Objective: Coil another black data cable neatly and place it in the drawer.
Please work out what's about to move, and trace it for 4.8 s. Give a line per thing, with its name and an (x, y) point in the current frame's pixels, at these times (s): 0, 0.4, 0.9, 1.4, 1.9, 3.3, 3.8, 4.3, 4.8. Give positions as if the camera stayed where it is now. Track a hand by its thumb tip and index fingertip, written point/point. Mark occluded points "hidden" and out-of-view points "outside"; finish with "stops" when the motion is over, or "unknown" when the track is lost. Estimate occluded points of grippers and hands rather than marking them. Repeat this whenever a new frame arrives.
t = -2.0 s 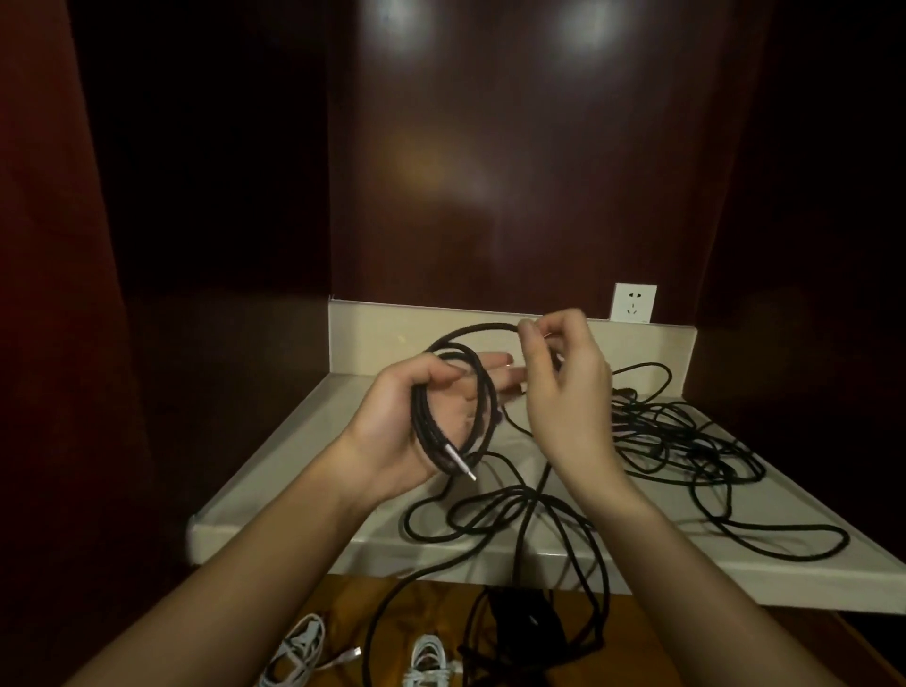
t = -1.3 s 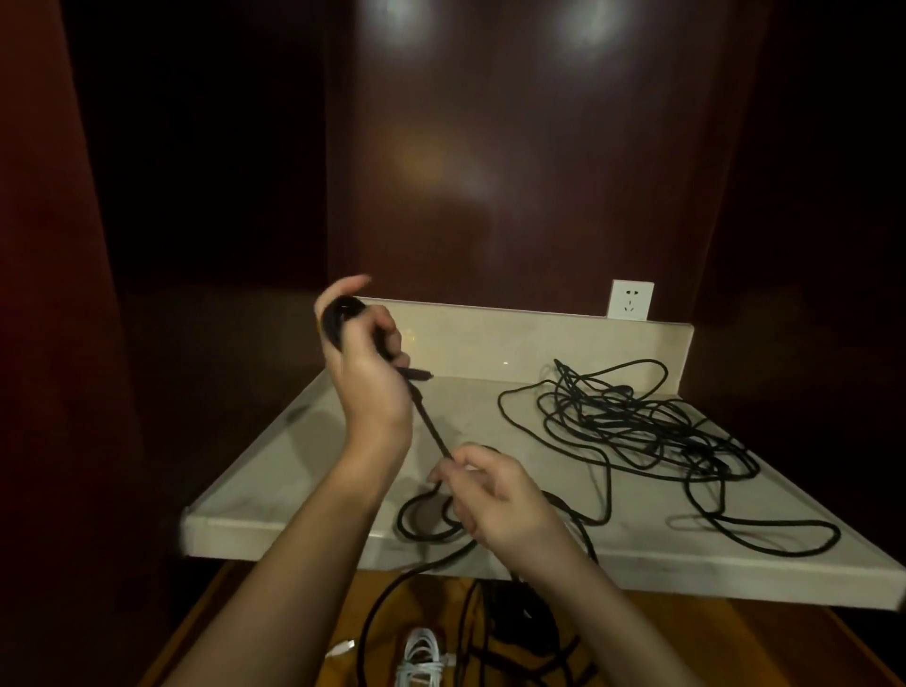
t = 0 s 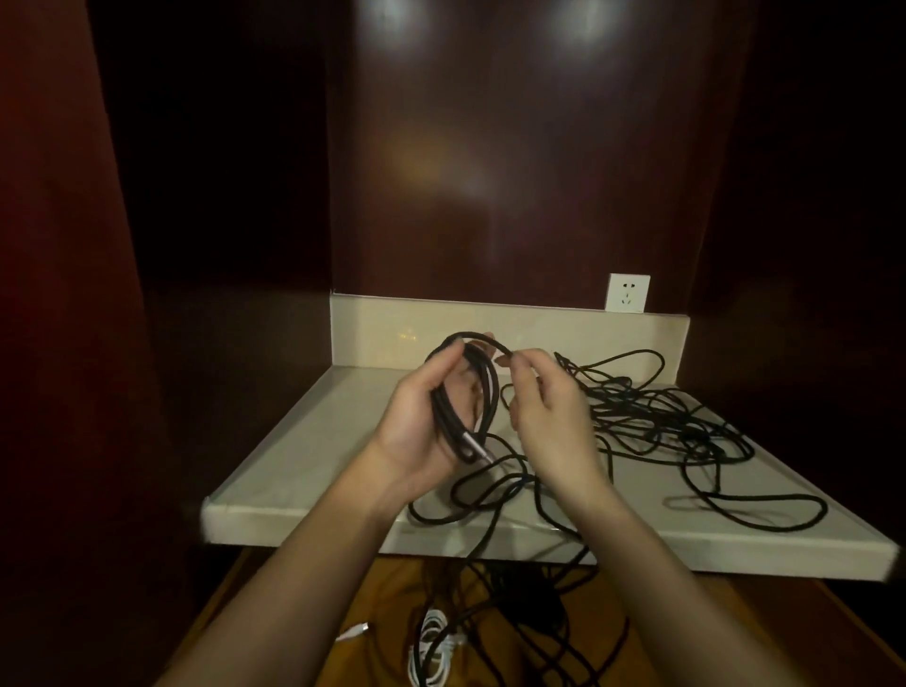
long black cable with silver plug: (450, 416) (460, 381) (490, 338) (476, 406) (440, 431) (459, 310) (475, 390) (433, 406) (419, 378)
left hand: (467, 341)/(512, 344) (424, 300)/(483, 308) (522, 325)/(500, 298) (518, 456)/(505, 451) (468, 395)/(505, 381) (488, 293)/(484, 305) (484, 380)/(510, 370) (448, 366)/(472, 362) (395, 339)/(412, 331)
right hand: (518, 359)/(497, 368) (504, 383)/(493, 420) (490, 409)/(482, 400) (466, 413)/(511, 399) (509, 332)/(501, 353) (492, 349)/(487, 354) (471, 331)/(491, 322) (478, 349)/(481, 359) (442, 418)/(434, 415)

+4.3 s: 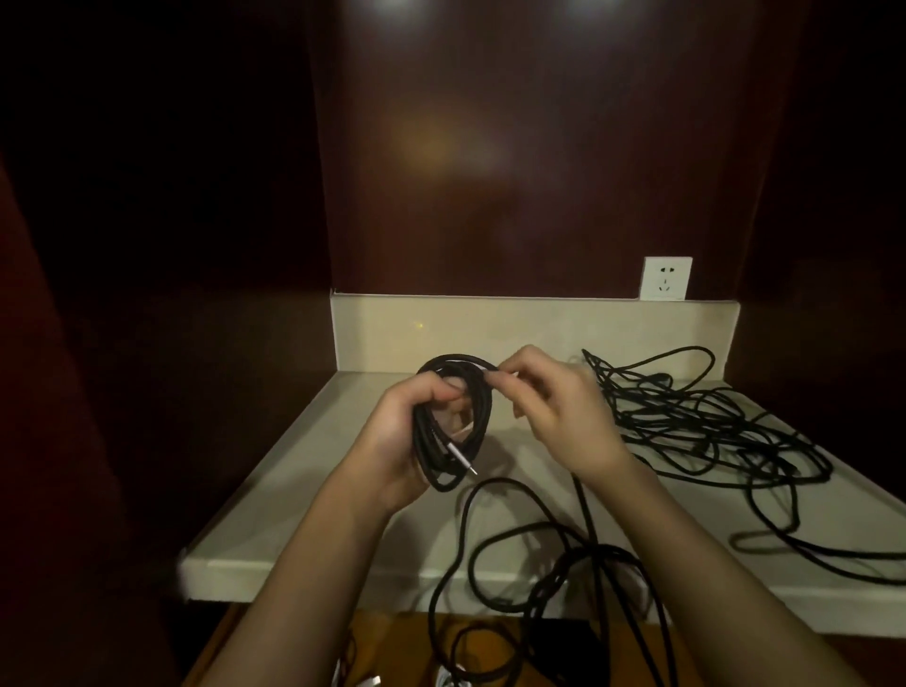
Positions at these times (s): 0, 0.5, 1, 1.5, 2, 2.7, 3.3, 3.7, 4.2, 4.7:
long black cable with silver plug: (442, 442) (424, 403) (448, 383) (461, 472) (458, 474) (360, 388) (422, 479) (420, 473) (409, 450) (394, 441)
left hand: (459, 393)/(489, 386) (393, 356)/(414, 346) (475, 358)/(477, 371) (494, 516)/(502, 500) (467, 440)/(497, 421) (378, 352)/(387, 351) (463, 396)/(497, 435) (441, 446)/(484, 436) (405, 363)/(466, 372) (376, 379)/(428, 372)
right hand: (497, 368)/(501, 378) (454, 453)/(444, 448) (452, 456)/(455, 452) (457, 474)/(493, 461) (475, 386)/(474, 360) (423, 481)/(425, 471) (434, 443)/(467, 435) (444, 394)/(464, 412) (447, 386)/(451, 403) (433, 414)/(424, 418)

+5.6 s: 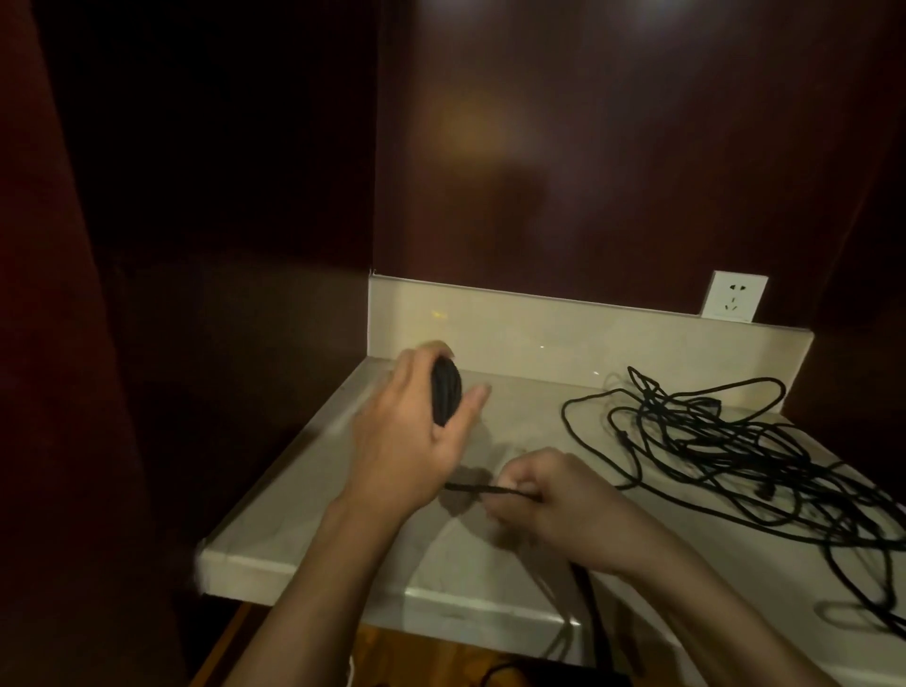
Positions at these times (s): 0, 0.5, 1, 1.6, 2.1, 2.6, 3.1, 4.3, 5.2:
long black cable with silver plug: (446, 392) (490, 477) (441, 448) (455, 432) (446, 415) (363, 359) (465, 488) (439, 416) (459, 384)
left hand: (488, 392)/(461, 371) (533, 521)/(541, 500) (460, 394)/(503, 385) (447, 358)/(498, 344) (431, 333)/(483, 339) (407, 331)/(395, 318) (532, 394)/(541, 439) (424, 360)/(481, 343) (503, 385)/(478, 360)
right hand: (480, 496)/(494, 515) (500, 488)/(523, 473) (512, 419)/(515, 425) (500, 439)/(491, 439) (509, 419)/(497, 451) (451, 531)/(443, 530) (488, 452)/(509, 440) (495, 428)/(481, 445) (480, 459)/(471, 452)

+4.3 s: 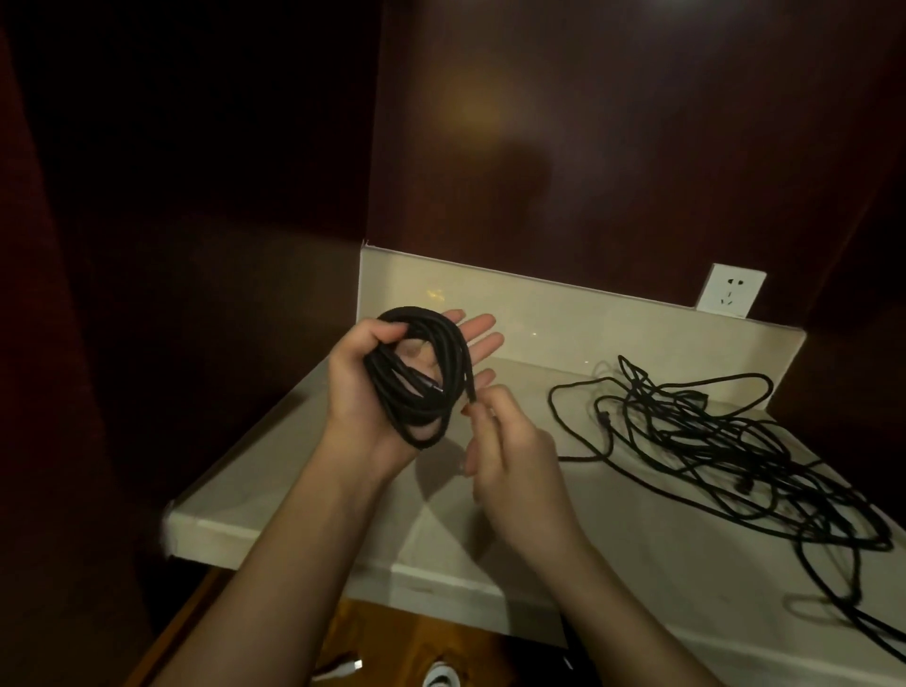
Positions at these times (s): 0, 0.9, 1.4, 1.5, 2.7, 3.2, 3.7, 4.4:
long black cable with silver plug: (420, 390) (442, 357) (450, 429) (454, 426) (427, 404) (387, 355) (463, 309) (472, 426)
left hand: (407, 331)/(469, 318) (488, 361)/(465, 334) (500, 491)/(510, 440) (483, 479)/(502, 432) (448, 363)/(494, 354) (376, 298)/(399, 280) (493, 323)/(466, 260) (510, 414)/(535, 403)
right hand: (477, 405)/(461, 422) (458, 435)/(450, 427) (465, 423)/(484, 387) (487, 423)/(489, 390) (500, 368)/(493, 379) (416, 483)/(424, 491) (491, 494)/(476, 462) (511, 371)/(534, 346)

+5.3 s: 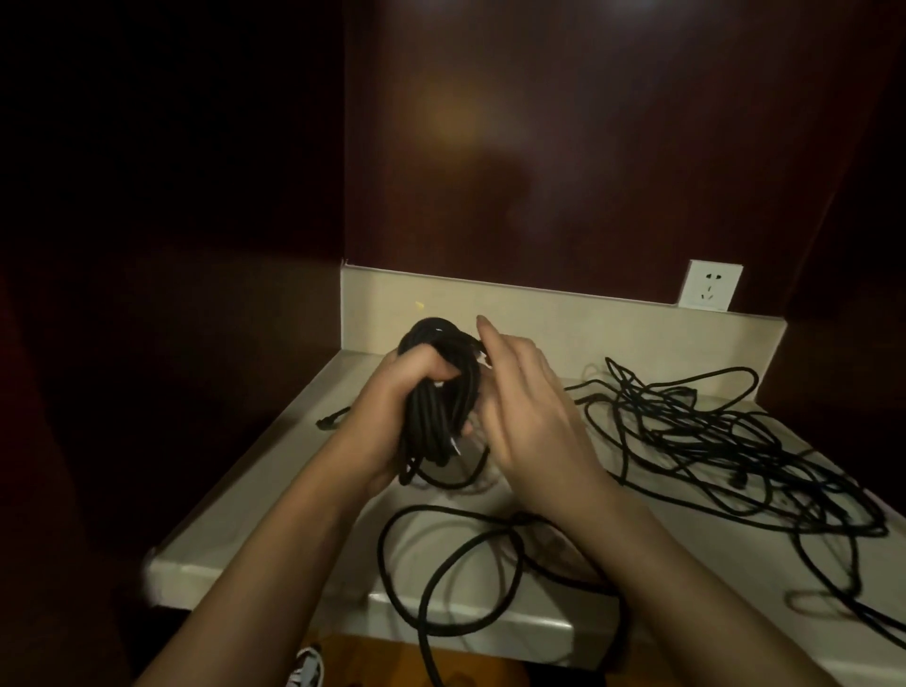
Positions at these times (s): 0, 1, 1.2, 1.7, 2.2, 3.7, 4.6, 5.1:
long black cable with silver plug: (436, 401) (441, 371) (435, 396) (418, 423) (426, 390) (467, 447) (438, 301) (439, 296)
left hand: (452, 366)/(483, 366) (454, 346)/(470, 333) (455, 374)/(466, 364) (447, 383)/(479, 402) (407, 340)/(463, 339) (502, 425)/(541, 393) (416, 267)/(483, 262) (422, 249)/(435, 253)
right hand: (490, 382)/(484, 321) (534, 348)/(581, 265) (506, 341)/(565, 259) (478, 351)/(471, 332) (472, 384)/(469, 367) (510, 361)/(513, 381) (523, 347)/(511, 379) (471, 409)/(459, 423)

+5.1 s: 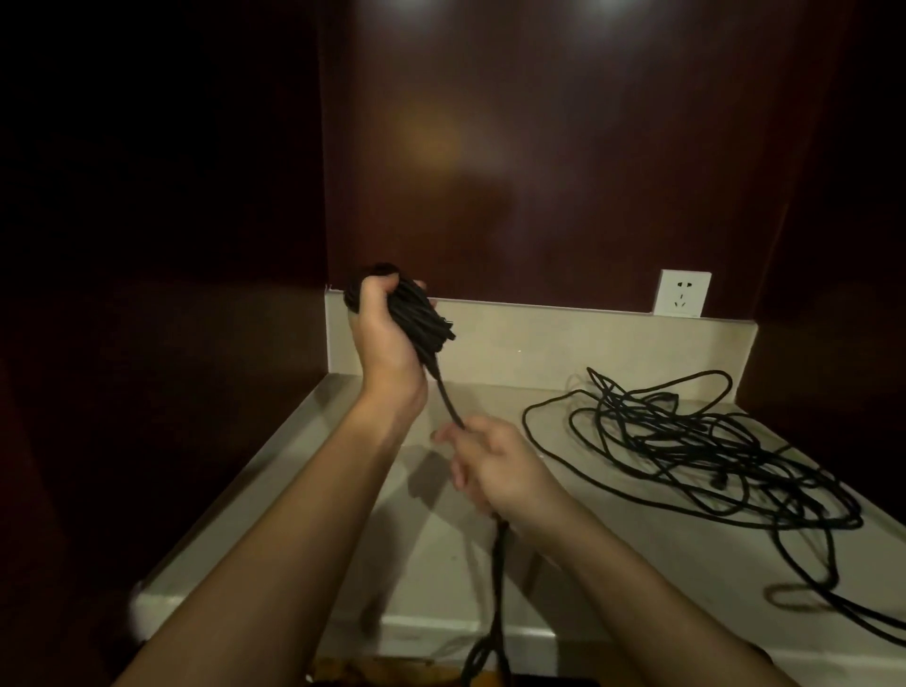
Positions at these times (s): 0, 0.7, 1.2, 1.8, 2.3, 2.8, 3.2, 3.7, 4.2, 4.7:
long black cable with silver plug: (413, 317) (445, 410) (417, 420) (429, 443) (393, 344) (392, 353) (412, 327) (437, 418) (425, 467) (432, 488)
left hand: (394, 275)/(407, 277) (502, 407)/(493, 403) (430, 456)/(454, 424) (454, 425)/(498, 425) (366, 292)/(431, 275) (365, 311)/(404, 309) (433, 330)/(402, 255) (485, 421)/(483, 399) (450, 503)/(463, 481) (451, 470)/(481, 464)
right hand: (450, 425)/(439, 439) (459, 420)/(498, 403) (489, 442)/(500, 441) (495, 402)/(490, 380) (443, 491)/(454, 431) (439, 417)/(434, 431) (435, 461)/(454, 475) (490, 426)/(510, 417) (455, 443)/(451, 433) (496, 421)/(499, 402)

